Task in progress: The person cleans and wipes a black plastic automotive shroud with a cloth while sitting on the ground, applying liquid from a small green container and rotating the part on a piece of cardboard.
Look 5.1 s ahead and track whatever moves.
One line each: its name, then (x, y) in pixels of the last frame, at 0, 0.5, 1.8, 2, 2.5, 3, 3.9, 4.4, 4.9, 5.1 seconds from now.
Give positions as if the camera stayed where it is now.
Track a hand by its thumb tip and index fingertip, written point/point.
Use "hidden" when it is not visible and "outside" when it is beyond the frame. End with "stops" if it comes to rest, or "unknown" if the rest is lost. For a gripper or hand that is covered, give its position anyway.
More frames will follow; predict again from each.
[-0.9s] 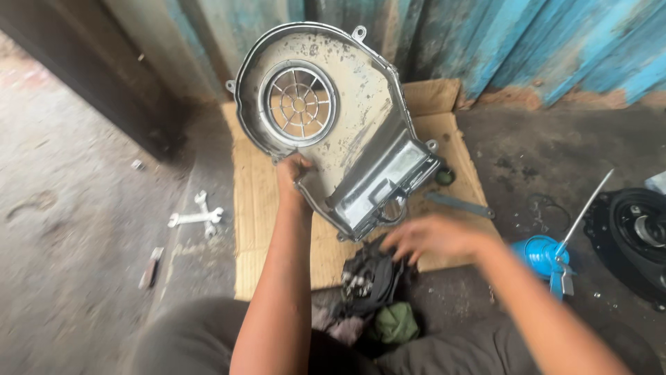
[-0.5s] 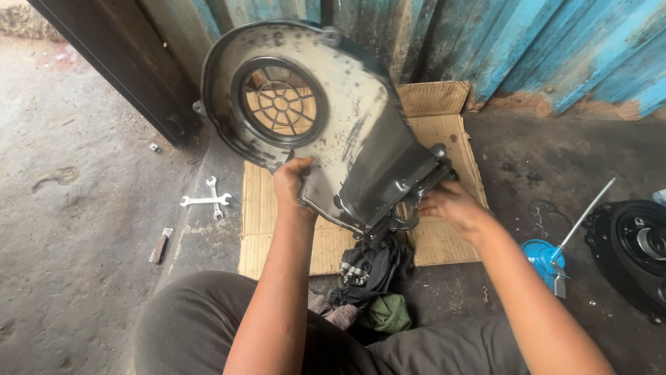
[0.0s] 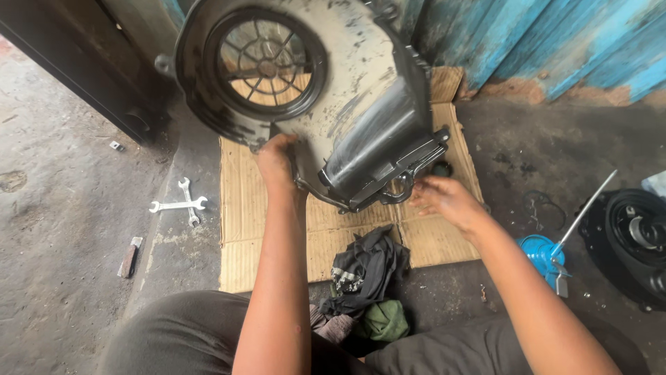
black plastic fan shroud: (317, 96) (324, 99) (365, 107) (367, 108) (329, 102) (323, 114) (373, 140) (370, 142) (373, 141) (375, 141)
small green container: (441, 170) (441, 170) (441, 170) (441, 170) (441, 170) (428, 150) (393, 160) (403, 152) (396, 154) (378, 166)
left hand: (288, 136)/(293, 137) (280, 125)/(275, 112) (319, 139)/(316, 128) (323, 141)/(320, 125) (293, 118)/(288, 105) (290, 130)/(285, 116) (328, 142)/(326, 131) (327, 145)/(326, 133) (330, 145)/(323, 133) (329, 146)/(318, 134)
right hand: (417, 187)/(410, 183) (449, 173)/(438, 158) (384, 186)/(357, 165) (405, 167)/(381, 132) (428, 162)/(443, 131) (412, 156)/(416, 129) (378, 163)/(380, 134) (383, 155)/(388, 127) (376, 158)/(380, 128) (360, 169)/(362, 140)

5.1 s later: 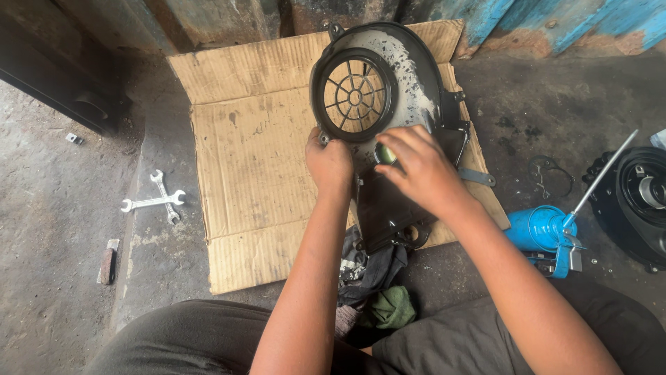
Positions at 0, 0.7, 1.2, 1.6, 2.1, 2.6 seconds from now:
black plastic fan shroud: (387, 131) (381, 128) (385, 130) (369, 122) (381, 109) (380, 99)
small green container: (385, 154) (481, 100) hidden hidden hidden hidden
left hand: (335, 141)/(318, 126) (326, 138)/(328, 126) (331, 146)/(331, 139) (317, 139)/(319, 131) (329, 135)/(309, 118) (330, 134)/(319, 111)
right hand: (378, 171)/(379, 137) (465, 105)/(485, 79) (457, 144)/(457, 134) (440, 154)/(433, 134) (378, 184)/(379, 158) (379, 193)/(371, 160)

